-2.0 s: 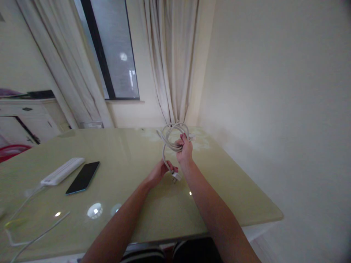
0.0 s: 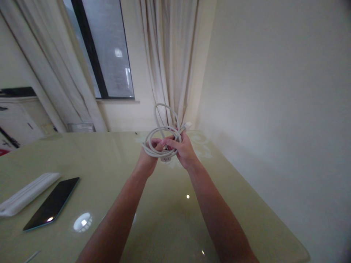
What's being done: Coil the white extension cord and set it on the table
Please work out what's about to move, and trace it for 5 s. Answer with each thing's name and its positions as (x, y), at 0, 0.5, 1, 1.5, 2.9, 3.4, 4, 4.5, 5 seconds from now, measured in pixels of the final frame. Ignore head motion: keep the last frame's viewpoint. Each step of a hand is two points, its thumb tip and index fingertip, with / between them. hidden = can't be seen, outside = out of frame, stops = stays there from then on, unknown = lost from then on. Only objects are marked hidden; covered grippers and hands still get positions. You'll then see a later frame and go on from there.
white extension cord: (165, 134) (168, 133) (164, 138) (174, 136) (174, 142) (174, 145) (176, 142) (158, 156) (159, 155)
left hand: (169, 142)/(165, 144) (165, 140)/(164, 138) (139, 130)/(143, 134) unknown
right hand: (165, 140)/(170, 131) (165, 140)/(175, 130) (167, 140)/(172, 133) (187, 125)/(182, 129) (187, 125)/(183, 127) (184, 126)/(186, 130) (189, 127)/(189, 131) (160, 145)/(161, 145) (163, 143)/(161, 151)

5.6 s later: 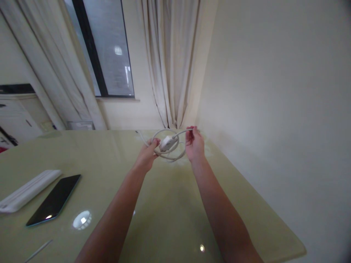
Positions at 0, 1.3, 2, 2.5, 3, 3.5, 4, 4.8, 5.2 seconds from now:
white extension cord: (168, 145) (154, 154) (161, 142) (166, 147) (156, 149) (151, 138) (179, 148) (157, 156) (173, 160)
left hand: (157, 139)/(159, 142) (133, 150)/(130, 148) (148, 138)/(150, 135) (159, 137)/(162, 134) (134, 127)/(139, 130) (135, 127)/(138, 128) (176, 144)/(177, 148) (137, 131)/(142, 135) (126, 139)/(129, 139)
right hand: (194, 124)/(193, 128) (182, 158)/(183, 159) (185, 130)/(182, 133) (171, 137)/(167, 138) (171, 145)/(169, 143) (169, 139)/(172, 149) (193, 127)/(186, 130) (148, 148)/(144, 144) (198, 123)/(191, 125)

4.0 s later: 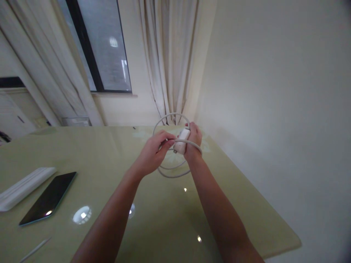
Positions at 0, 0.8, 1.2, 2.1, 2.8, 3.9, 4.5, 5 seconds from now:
white extension cord: (177, 145) (154, 152) (171, 156) (172, 153) (177, 148) (169, 153) (173, 145) (169, 149)
left hand: (173, 140)/(175, 145) (134, 127)/(139, 131) (122, 136)/(125, 135) unknown
right hand: (192, 123)/(185, 126) (145, 145)/(141, 140) (197, 119)/(190, 120) (193, 121)/(193, 118) (206, 113)/(202, 113) (202, 111)/(191, 117) (168, 128)/(171, 135) (167, 127)/(164, 134)

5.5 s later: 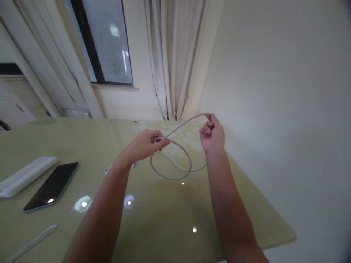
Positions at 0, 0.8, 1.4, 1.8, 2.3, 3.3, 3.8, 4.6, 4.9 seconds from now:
white extension cord: (171, 152) (167, 142) (169, 145) (163, 143) (167, 144) (169, 148) (175, 142) (170, 142) (164, 138)
left hand: (170, 142)/(163, 147) (147, 111)/(146, 123) (152, 121)/(157, 128) (137, 105)/(141, 120) (148, 111)/(153, 125) (159, 120)/(161, 126) (161, 115)/(170, 128) (166, 123)/(166, 134) (140, 109)/(150, 120)
right hand: (213, 110)/(208, 115) (182, 119)/(184, 120) (182, 118)/(185, 133) (180, 124)/(179, 134) (181, 120)/(176, 126) (182, 115)/(179, 126) (205, 111)/(196, 121) (181, 119)/(184, 117) (180, 116)/(181, 112)

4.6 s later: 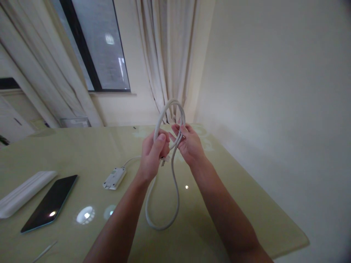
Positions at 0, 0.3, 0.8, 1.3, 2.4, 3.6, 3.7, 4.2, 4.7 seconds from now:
white extension cord: (170, 150) (163, 147) (133, 135) (143, 147) (125, 153) (148, 150) (145, 150) (126, 152) (144, 157)
left hand: (165, 132)/(166, 143) (137, 119)/(148, 129) (56, 108)/(89, 122) (118, 122)/(128, 127) (167, 140)/(164, 146) (133, 117)/(136, 133) (128, 116)/(133, 131) (121, 116)/(124, 129) (150, 146)/(144, 150)
right hand: (180, 124)/(183, 122) (178, 122)/(180, 117) (164, 162)/(168, 164) (171, 154)/(175, 161) (143, 150)/(153, 171) (162, 149)/(162, 147) (147, 183)/(143, 175) (111, 244)/(112, 240) (138, 158)/(141, 177)

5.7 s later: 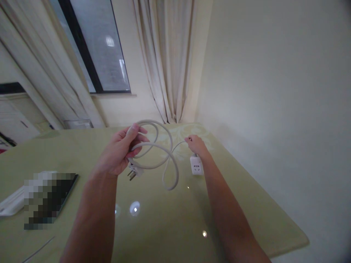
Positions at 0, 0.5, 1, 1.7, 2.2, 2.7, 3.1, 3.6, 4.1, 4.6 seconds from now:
white extension cord: (159, 150) (153, 145) (144, 135) (160, 141) (140, 131) (118, 135) (139, 164) (141, 147) (141, 136) (148, 144)
left hand: (140, 124)/(145, 133) (116, 115)/(125, 124) (131, 127)/(133, 134) (144, 125)/(150, 133) (88, 115)/(97, 128) (80, 111)/(103, 130) (132, 128)/(131, 147) (136, 129)/(136, 144) (113, 114)/(123, 126) (144, 123)/(145, 131)
right hand: (186, 139)/(185, 142) (175, 128)/(168, 148) (185, 116)/(179, 119) (187, 117)/(181, 119) (172, 129)/(172, 133) (165, 144)/(173, 148) (140, 166)/(148, 164) (163, 133)/(174, 138) (167, 142)/(169, 146) (152, 159)/(157, 163)

